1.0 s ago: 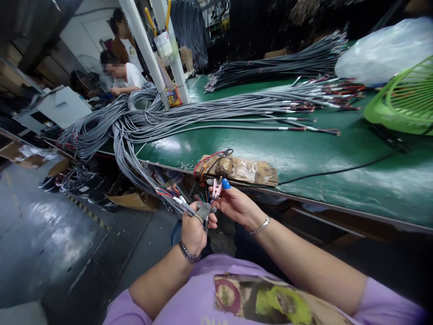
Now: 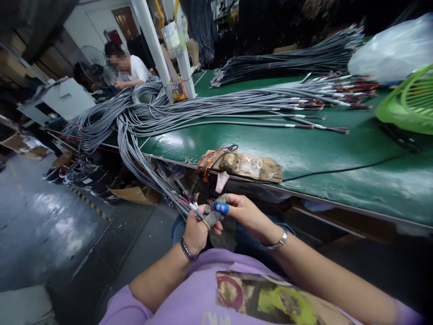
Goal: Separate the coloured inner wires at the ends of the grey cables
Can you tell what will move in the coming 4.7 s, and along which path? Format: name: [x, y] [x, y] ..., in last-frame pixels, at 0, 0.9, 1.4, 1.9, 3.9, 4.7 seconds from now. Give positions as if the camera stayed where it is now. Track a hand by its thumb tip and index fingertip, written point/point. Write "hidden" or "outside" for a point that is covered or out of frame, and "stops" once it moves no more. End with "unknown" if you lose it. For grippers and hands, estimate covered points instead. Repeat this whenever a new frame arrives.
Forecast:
left hand: [219, 210]/[218, 219] [220, 198]/[221, 205] [221, 198]/[221, 205] [219, 201]/[219, 208] [216, 196]/[217, 204] [217, 207]/[216, 215]
right hand: [217, 207]/[217, 208] [225, 175]/[216, 184] [227, 169]/[219, 180] [231, 169]/[216, 181] [227, 173]/[217, 185] [218, 204]/[224, 210]

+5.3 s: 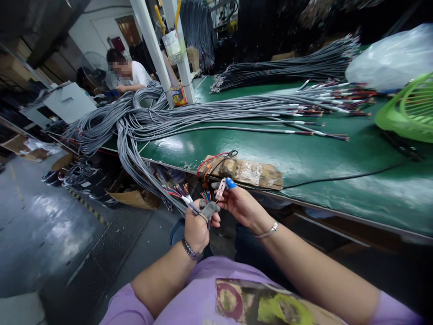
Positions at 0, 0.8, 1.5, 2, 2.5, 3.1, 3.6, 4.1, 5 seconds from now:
bunch of grey cables with coloured wire ends: [160, 189] [161, 190] [158, 189] [158, 190] [161, 190] [152, 193] [158, 198] [154, 213] [151, 196]
left hand: [216, 203]/[214, 210] [219, 204]/[217, 211] [214, 209]/[213, 217] [214, 203]/[213, 208] [217, 204]/[214, 210] [201, 221]/[207, 228] [220, 234]/[220, 246] [215, 239]/[209, 248] [193, 215]/[200, 214]
right hand: [225, 179]/[218, 188] [226, 177]/[215, 187] [229, 179]/[217, 190] [228, 184]/[220, 194] [229, 181]/[214, 189] [249, 220]/[247, 226] [277, 258]/[279, 267] [222, 246]/[220, 243] [219, 226]/[215, 229]

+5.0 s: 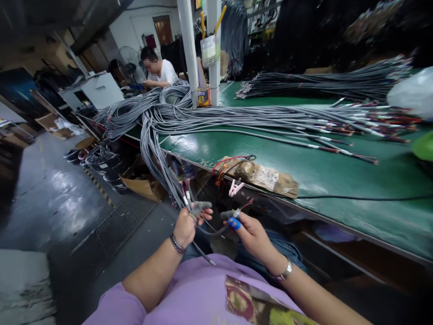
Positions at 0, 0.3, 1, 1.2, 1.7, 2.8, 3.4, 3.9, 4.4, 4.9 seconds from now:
bunch of grey cables with coloured wire ends: [169, 182] [174, 183] [171, 179] [174, 181] [176, 179] stops
left hand: [205, 206]/[211, 207] [226, 213]/[229, 213] [217, 207]/[218, 217] [223, 213]/[221, 226] [223, 212]/[219, 221] [226, 213]/[219, 220] [226, 214]/[221, 219] [221, 213]/[218, 218] stops
right hand: [228, 220]/[224, 223] [219, 228]/[217, 236] [230, 212]/[227, 217] [224, 211]/[221, 213] [225, 212]/[227, 216] [222, 208]/[224, 213] unknown

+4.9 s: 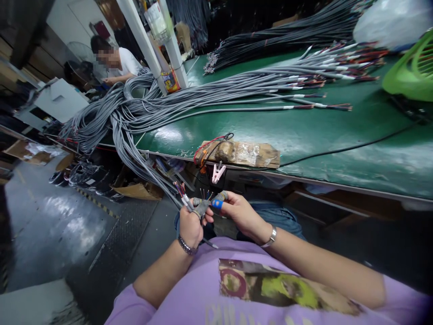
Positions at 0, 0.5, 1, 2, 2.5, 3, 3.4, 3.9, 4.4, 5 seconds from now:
left hand: [207, 201]/[205, 207] [209, 203]/[207, 209] [204, 200]/[202, 207] [217, 192]/[212, 198] [215, 196]/[211, 204] [214, 191]/[212, 199] stops
right hand: [212, 202]/[217, 205] [210, 199]/[214, 203] [219, 192]/[218, 197] [221, 162]/[213, 173] [222, 166]/[215, 174] [221, 165]/[215, 175] [220, 166]/[215, 170] stops

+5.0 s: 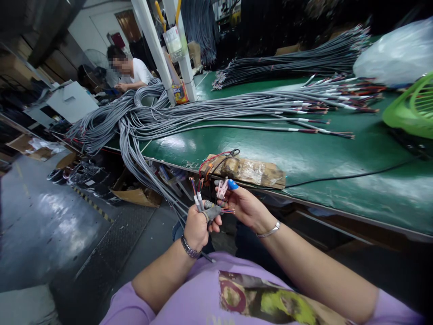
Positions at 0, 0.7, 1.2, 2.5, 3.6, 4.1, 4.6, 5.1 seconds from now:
left hand: [220, 206]/[216, 214] [214, 204]/[212, 209] [215, 204]/[213, 210] [216, 205]/[213, 210] [224, 218]/[219, 228] [216, 206]/[214, 214] [219, 203]/[217, 212] [225, 219]/[222, 228]
right hand: [228, 180]/[221, 185] [226, 182]/[221, 188] [227, 180]/[226, 191] [227, 182]/[221, 188] [219, 212]/[222, 216] [229, 182]/[220, 191] unknown

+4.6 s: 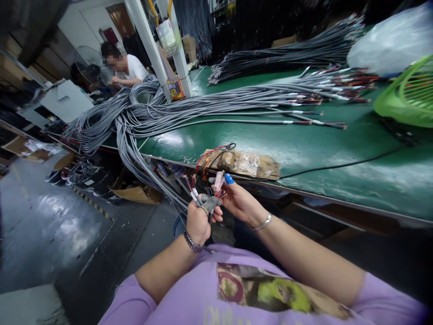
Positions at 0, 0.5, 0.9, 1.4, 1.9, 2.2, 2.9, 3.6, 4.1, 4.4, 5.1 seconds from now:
left hand: [216, 196]/[215, 204] [223, 211]/[219, 220] [213, 205]/[212, 214] [213, 204]/[212, 213] [211, 204]/[210, 212] [214, 206]/[211, 214] [215, 207]/[213, 217] [213, 205]/[211, 214] [215, 196]/[213, 205] [217, 195]/[215, 203] [212, 195]/[209, 203]

